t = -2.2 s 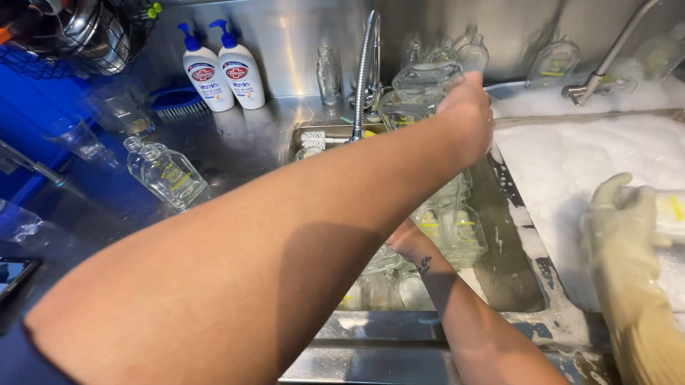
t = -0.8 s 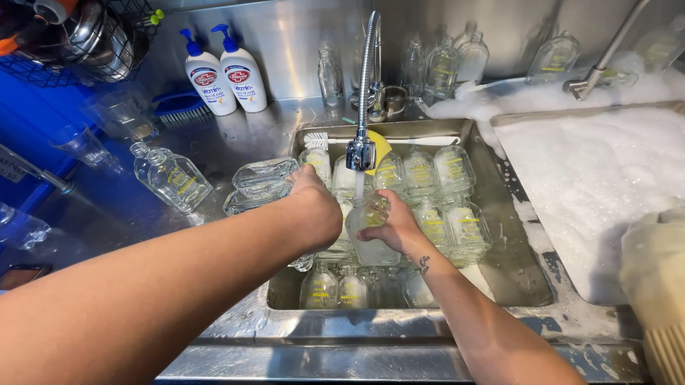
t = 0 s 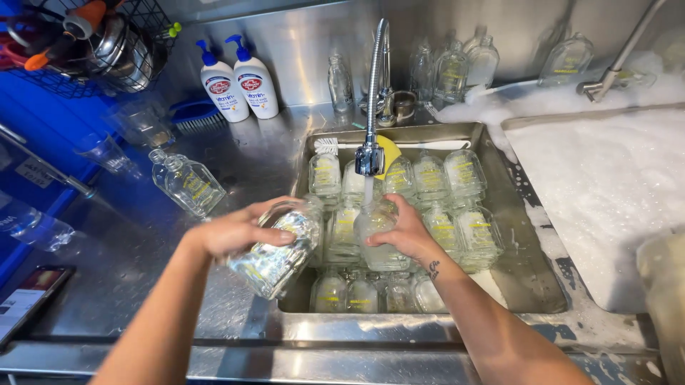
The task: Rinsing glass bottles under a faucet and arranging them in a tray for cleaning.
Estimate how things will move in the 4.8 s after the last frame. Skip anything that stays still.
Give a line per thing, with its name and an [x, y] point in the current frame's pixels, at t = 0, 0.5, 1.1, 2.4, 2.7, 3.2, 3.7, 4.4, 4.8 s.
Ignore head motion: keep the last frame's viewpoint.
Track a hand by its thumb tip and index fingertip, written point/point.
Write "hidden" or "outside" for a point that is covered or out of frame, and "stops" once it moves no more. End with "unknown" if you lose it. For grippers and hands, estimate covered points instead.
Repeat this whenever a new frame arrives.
pair of clear glass bottles with yellow print: [276, 246] [258, 213] [256, 218] [254, 220] [288, 220] [353, 242] [353, 242] [362, 250] [360, 247]
pair of clear glass bottles with yellow print: [380, 235] [380, 236] [381, 239] [361, 229] [364, 227] [467, 221] [502, 206] [488, 168] [455, 152]
left hand: [301, 233]/[311, 205] [223, 211]/[244, 191] [218, 215]/[236, 196] [219, 211]/[231, 200] [278, 211]/[268, 196] [370, 262]/[362, 218] [366, 257]/[362, 219] [373, 266]/[370, 225] [373, 263]/[368, 223]
right hand: [370, 245]/[388, 199] [372, 244]/[389, 201] [372, 245]/[388, 204] [365, 201]/[363, 201] [370, 242]/[369, 197] [490, 198]/[471, 207] [526, 203]/[484, 190] [509, 161]/[480, 152] [473, 132]/[433, 149]

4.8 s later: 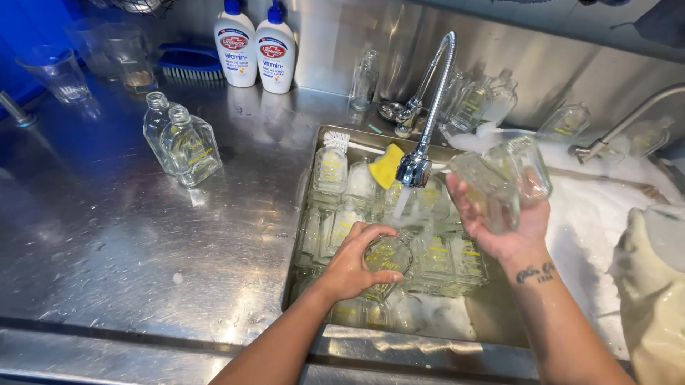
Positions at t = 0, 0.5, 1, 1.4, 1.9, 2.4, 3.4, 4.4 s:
pair of clear glass bottles with yellow print: [387, 260] [382, 258] [381, 252] [385, 254] [346, 280] [274, 227] [296, 187] [141, 190]
pair of clear glass bottles with yellow print: [501, 184] [532, 225] [553, 237] [562, 241] [493, 214] [404, 248] [405, 256] [389, 255]
left hand: [402, 281]/[398, 236] [398, 270]/[390, 233] [398, 259]/[384, 227] [400, 263]/[389, 230] [390, 279]/[378, 265] [324, 275]/[318, 263] [346, 268]/[343, 236] [176, 206]/[80, 159]
right hand: [528, 170]/[474, 175] [565, 220]/[510, 218] [586, 237]/[531, 218] [596, 237]/[536, 224] [513, 201]/[504, 195] [390, 268]/[400, 209] [393, 268]/[396, 215] [380, 268]/[388, 213]

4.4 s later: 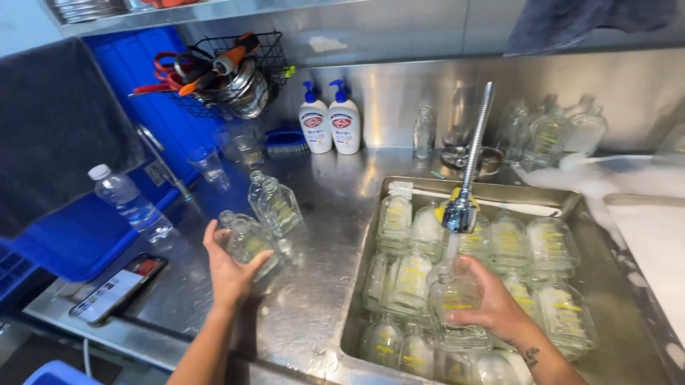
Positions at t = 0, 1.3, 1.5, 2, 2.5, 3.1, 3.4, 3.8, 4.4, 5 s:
pair of clear glass bottles with yellow print: [457, 303] [448, 277] [455, 281] [451, 276] [446, 286] [448, 293] [449, 292] [444, 298] [443, 289] [442, 289]
pair of clear glass bottles with yellow print: [563, 315] [558, 315] [558, 314] [563, 308] [596, 284] [568, 253] [564, 256] [550, 258] [537, 258] [544, 264]
left hand: [270, 253]/[215, 222] [470, 306]/[438, 259] [472, 311]/[446, 259] [470, 304]/[442, 255] [463, 315]/[439, 257] [463, 330]/[439, 268] [463, 331]/[438, 270] [467, 326]/[438, 270] [459, 318]/[431, 264] [457, 318]/[428, 264]
right hand: [446, 316]/[454, 259] [568, 304]/[579, 331] [579, 315]/[584, 330] [585, 304]/[578, 324] [631, 299]/[610, 294] [584, 269]/[570, 252] [577, 274]/[559, 253] [568, 269]/[545, 252] [562, 266]/[533, 251] [575, 261]/[539, 249]

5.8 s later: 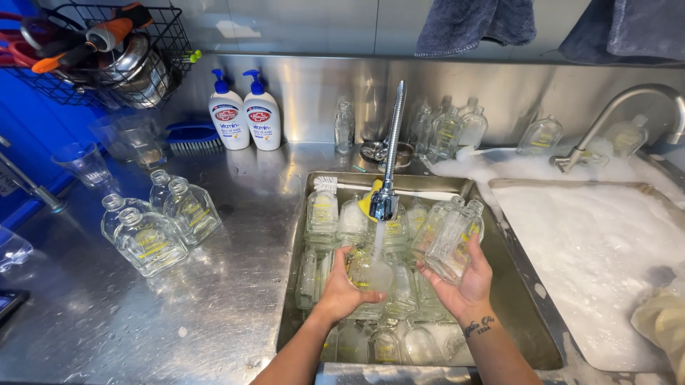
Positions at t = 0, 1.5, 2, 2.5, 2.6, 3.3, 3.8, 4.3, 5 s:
pair of clear glass bottles with yellow print: [370, 278] [368, 276] [371, 276] [387, 293] [375, 286] [304, 238] [325, 211] [329, 207] [335, 207]
pair of clear glass bottles with yellow print: [449, 236] [441, 244] [445, 241] [472, 246] [468, 230] [384, 287] [374, 284] [377, 287] [376, 297]
left hand: [386, 296]/[354, 250] [387, 292]/[357, 247] [391, 290]/[358, 246] [385, 292]/[398, 269] [376, 280]/[392, 265] [318, 252]/[349, 239] [340, 221]/[368, 207] [355, 213]/[373, 201] [356, 235]/[380, 204]
right hand: [473, 233]/[445, 228] [440, 247]/[446, 231] [446, 242]/[448, 233] [469, 245]/[466, 236] [465, 241]/[468, 231] [379, 313]/[390, 256] [371, 316]/[379, 259] [374, 308]/[384, 258] [368, 314]/[382, 254]

